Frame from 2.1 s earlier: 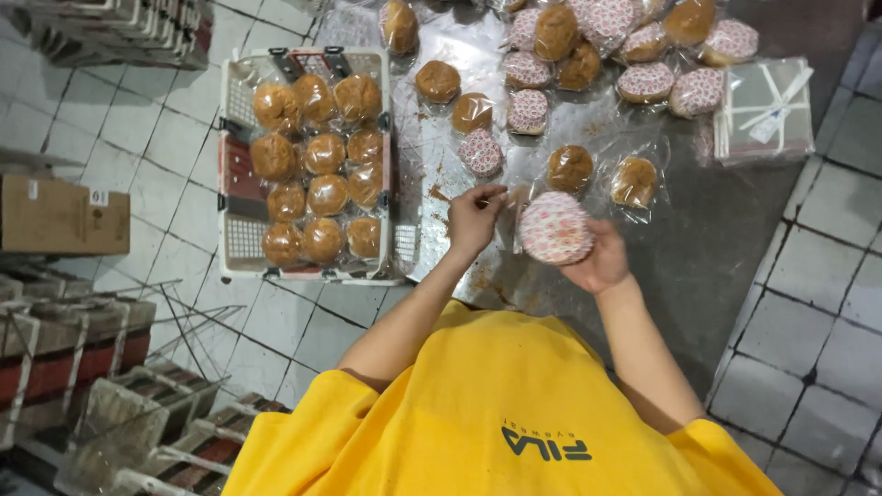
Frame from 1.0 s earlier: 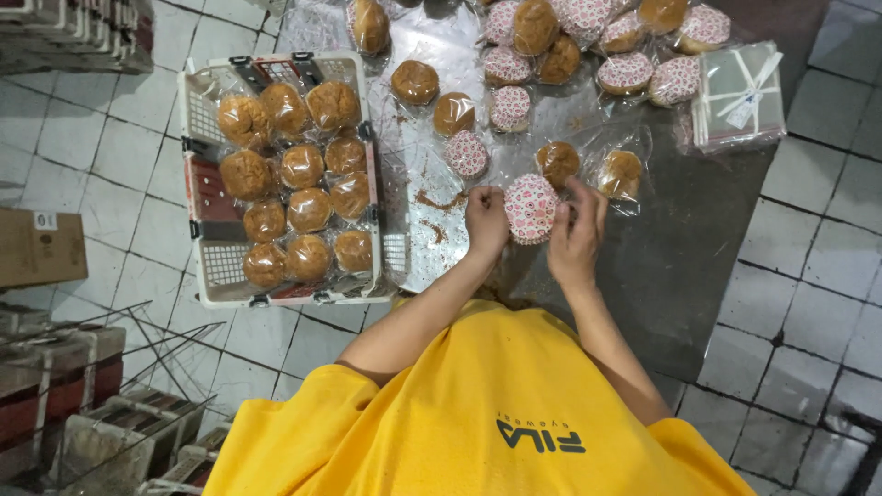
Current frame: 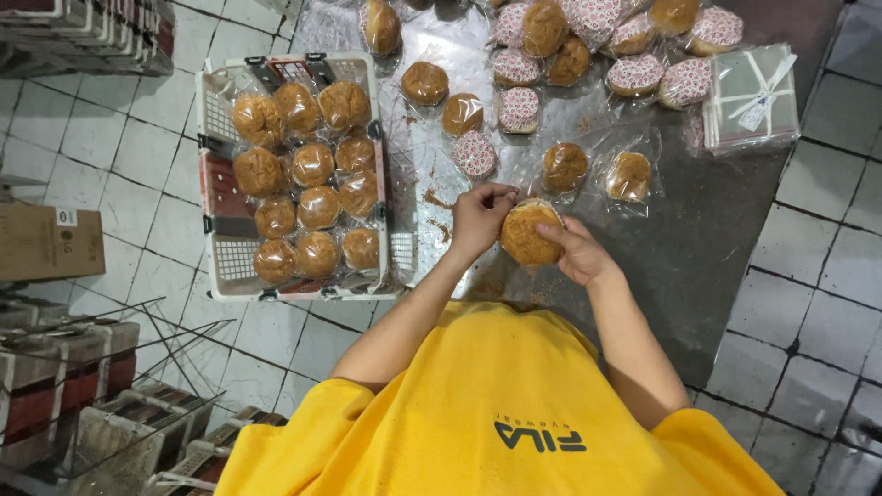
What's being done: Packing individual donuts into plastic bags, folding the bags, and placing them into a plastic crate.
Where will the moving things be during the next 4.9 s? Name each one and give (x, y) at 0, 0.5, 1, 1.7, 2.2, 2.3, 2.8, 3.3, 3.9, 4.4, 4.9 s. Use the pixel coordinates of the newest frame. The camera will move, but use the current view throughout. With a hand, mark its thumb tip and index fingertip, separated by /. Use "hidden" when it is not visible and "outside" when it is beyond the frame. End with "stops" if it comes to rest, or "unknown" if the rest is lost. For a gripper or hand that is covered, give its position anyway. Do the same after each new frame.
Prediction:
round donut in floral liner: (531, 233) (533, 242) (551, 231) (551, 225) (557, 223) (549, 219) (531, 220) (544, 276) (509, 268) (557, 295) (531, 281)
left hand: (512, 196)/(514, 191) (516, 202)/(517, 195) (530, 218)/(537, 213) (544, 205)/(543, 201) (531, 193)/(531, 192) (508, 185)/(515, 172) (533, 215)/(531, 180) (557, 280)/(546, 191) (516, 249)/(507, 224) (547, 239)/(554, 235) (515, 274)/(506, 275)
right hand: (538, 227)/(531, 219) (547, 236)/(534, 232) (547, 226)/(551, 220) (554, 213)/(545, 214) (556, 234)/(559, 221) (560, 234)/(557, 214) (558, 228)/(569, 209) (554, 196)/(553, 192) (614, 282)/(613, 266) (570, 298)/(576, 264) (563, 285)/(570, 287)

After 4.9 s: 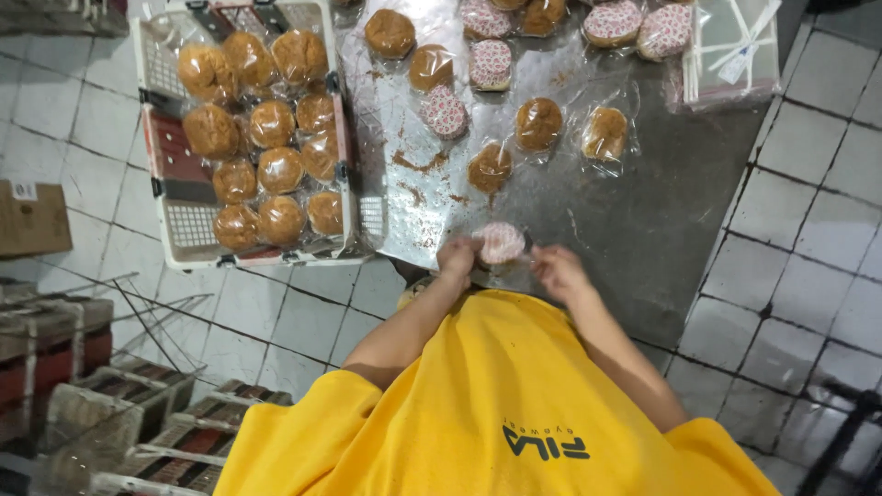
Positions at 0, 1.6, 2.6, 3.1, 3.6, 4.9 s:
round donut in floral liner: (500, 244) (410, 202) stops
bagged golden donut: (489, 168) (482, 204) (471, 211) (555, 214) (523, 219) (478, 175)
bagged squarish donut: (605, 132) (605, 132) (605, 132) (605, 132) (605, 132) (549, 202)
left hand: (485, 237)/(476, 238) (478, 225)/(477, 160) (474, 195)/(475, 154) (557, 188)/(545, 137) (496, 171)/(497, 166) (532, 206)/(582, 145)
right hand: (533, 247)/(540, 249) (512, 176)/(518, 165) (576, 201)/(590, 182) (541, 224)/(567, 182) (569, 180)/(579, 187) (581, 163)/(551, 173)

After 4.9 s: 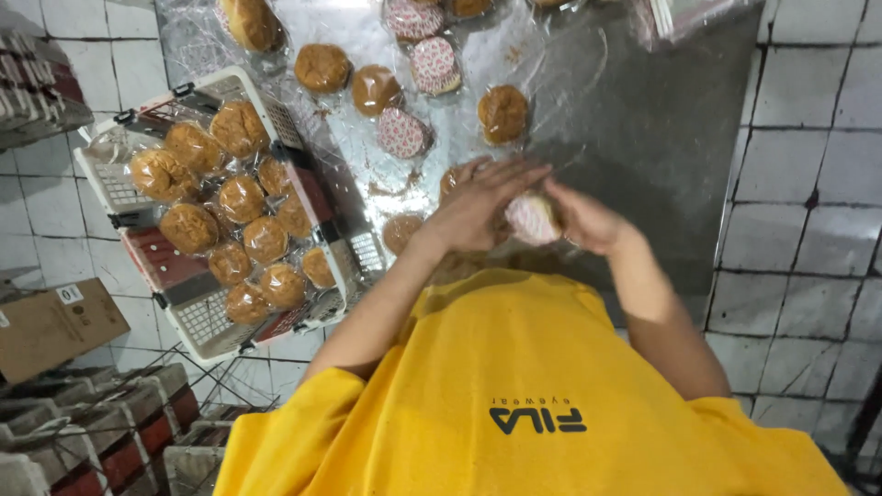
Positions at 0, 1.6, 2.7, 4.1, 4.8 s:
bagged golden donut: (459, 182) (459, 182) (459, 182) (272, 194) (270, 189)
bagged squarish donut: (533, 218) (437, 263) (535, 224) (217, 209) (221, 209)
bagged donut in floral liner: (402, 132) (402, 132) (402, 132) (402, 132) (494, 178)
left hand: (514, 237)/(547, 168) (431, 271)/(409, 225) (509, 225)/(506, 224) (241, 228)/(197, 194) (430, 208)/(414, 165)
right hand: (553, 179)/(528, 187) (604, 241)/(603, 209) (559, 219)/(565, 221) (248, 225)/(210, 180) (524, 171)/(505, 173)

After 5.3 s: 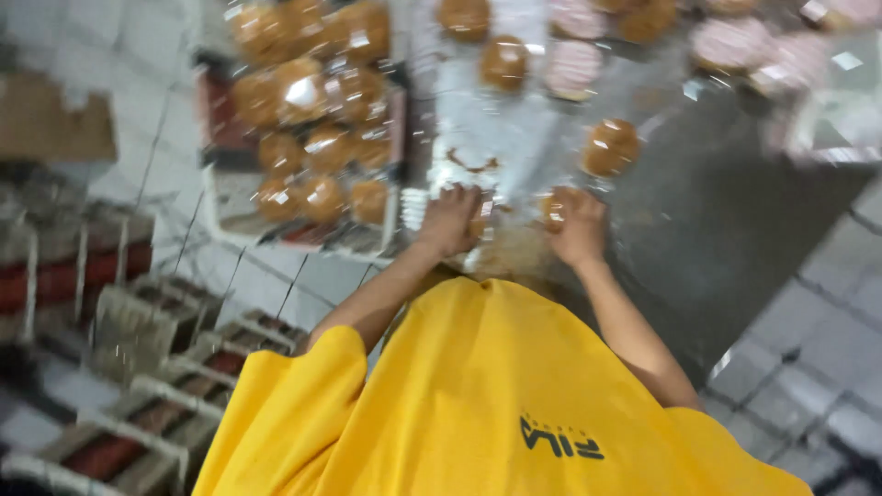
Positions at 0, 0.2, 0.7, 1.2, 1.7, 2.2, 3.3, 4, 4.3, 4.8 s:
round donut in floral liner: (473, 218) (445, 193) (275, 158) (263, 159) stops
bagged golden donut: (609, 147) (609, 147) (609, 147) (612, 137) (574, 165) (321, 157) (312, 159) stops
bagged donut in floral liner: (558, 211) (539, 177) (498, 176) (597, 219) (598, 246) (358, 155) (365, 162) stops
bagged golden donut: (464, 15) (464, 15) (464, 15) (464, 15) (464, 15) (464, 15) (488, 56) (291, 213) (273, 198) (252, 208)
bagged donut in floral liner: (572, 69) (572, 69) (572, 69) (572, 69) (572, 69) (572, 69) (572, 69) (500, 105) (314, 212) (320, 216)
left hand: (475, 241)/(475, 192) (452, 223)/(438, 162) (286, 179)/(252, 131) (571, 195)/(608, 155) (565, 201)/(580, 142) (329, 187)/(309, 132) (492, 60)/(487, 32) (303, 237)/(270, 194) (276, 226)/(255, 183) (303, 232)/(295, 195)
right hand: (541, 231)/(555, 188) (521, 192)/(540, 151) (476, 194)/(499, 150) (571, 228)/(615, 196) (569, 250)/(612, 221) (351, 190)/(336, 146) (547, 132)/(568, 99) (485, 112)/(488, 85) (298, 226)/(327, 183) (318, 220)/(336, 222)

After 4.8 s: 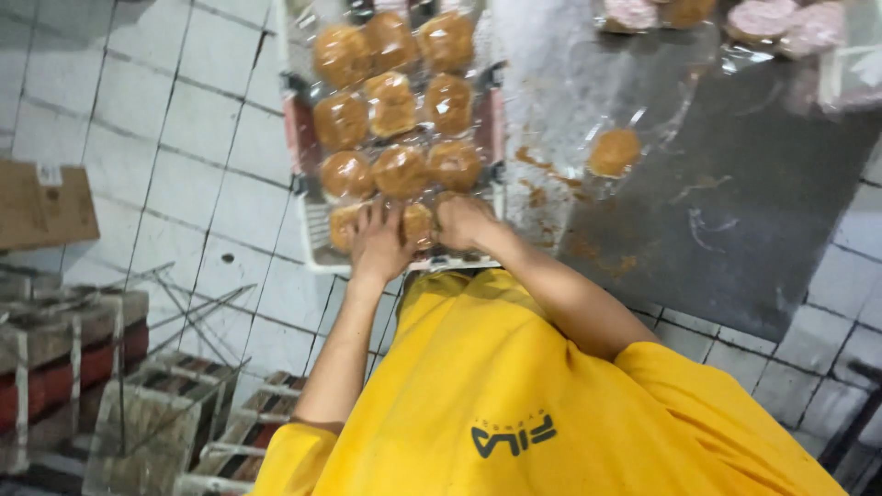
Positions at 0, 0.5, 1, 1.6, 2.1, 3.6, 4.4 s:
bagged golden donut: (613, 152) (614, 144) (604, 189) (598, 248) (564, 214) (471, 191) (441, 221)
left hand: (416, 239)/(399, 204) (575, 201)/(553, 165) (632, 187)/(614, 136) (608, 258)/(612, 174) (586, 216)/(564, 156) (453, 238)/(439, 199) (552, 120)/(562, 96)
right hand: (425, 226)/(436, 227) (605, 159)/(633, 124) (651, 187)/(650, 171) (620, 178)/(627, 172) (691, 226)/(693, 211) (470, 210)/(461, 165) (628, 149)/(632, 111)

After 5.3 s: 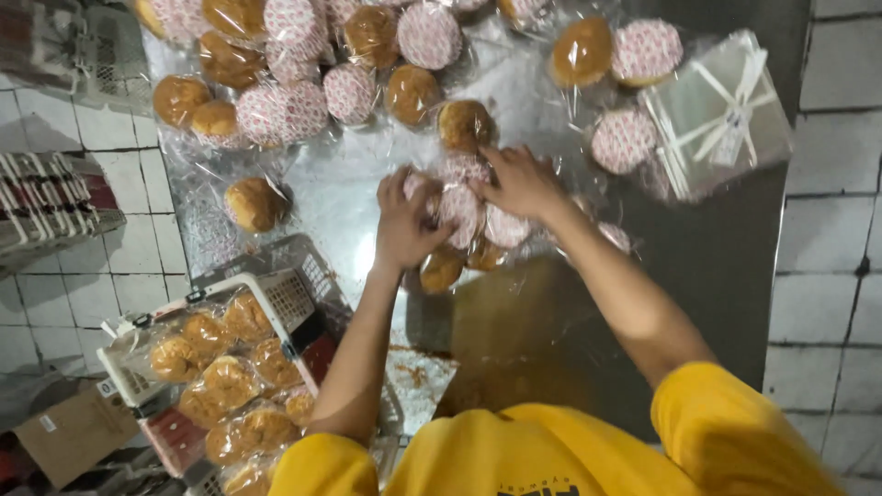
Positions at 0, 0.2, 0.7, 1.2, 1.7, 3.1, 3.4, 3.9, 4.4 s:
bagged golden donut: (441, 270) (441, 270) (494, 331) (177, 404) stops
bagged donut in floral liner: (507, 223) (532, 272) (536, 289) (519, 305) (472, 442) (216, 388) (226, 381) stops
bagged donut in floral liner: hidden (551, 220) (606, 282) (606, 282) (589, 278) (392, 360) (436, 405) hidden hidden
bagged donut in floral liner: (612, 240) (612, 240) (612, 240) (612, 240) (612, 240) (612, 240) (611, 323) (652, 375) (658, 387)
bagged donut in floral liner: (420, 193) (388, 229) (403, 259) stops
bagged donut in floral liner: (460, 215) (455, 249) stops
bagged golden donut: (485, 254) (485, 254) (485, 254) (485, 254) (485, 254) (485, 254) (485, 254) (493, 277) (502, 455)
left hand: (459, 218)/(436, 183) (421, 257)/(387, 220) (490, 371)/(482, 341) (492, 414)/(427, 359) (427, 439)/(463, 417) (265, 442)/(215, 431) (446, 440)/(444, 401) (512, 291)/(523, 267) (489, 432)/(490, 402)
right hand: (481, 183)/(481, 149) (527, 239)/(535, 201) (549, 290)/(534, 271) (508, 318)/(516, 284) (581, 285)/(603, 246) (390, 370)/(383, 356) (576, 340)/(608, 302) (638, 377)/(669, 340) (515, 262)/(521, 245)

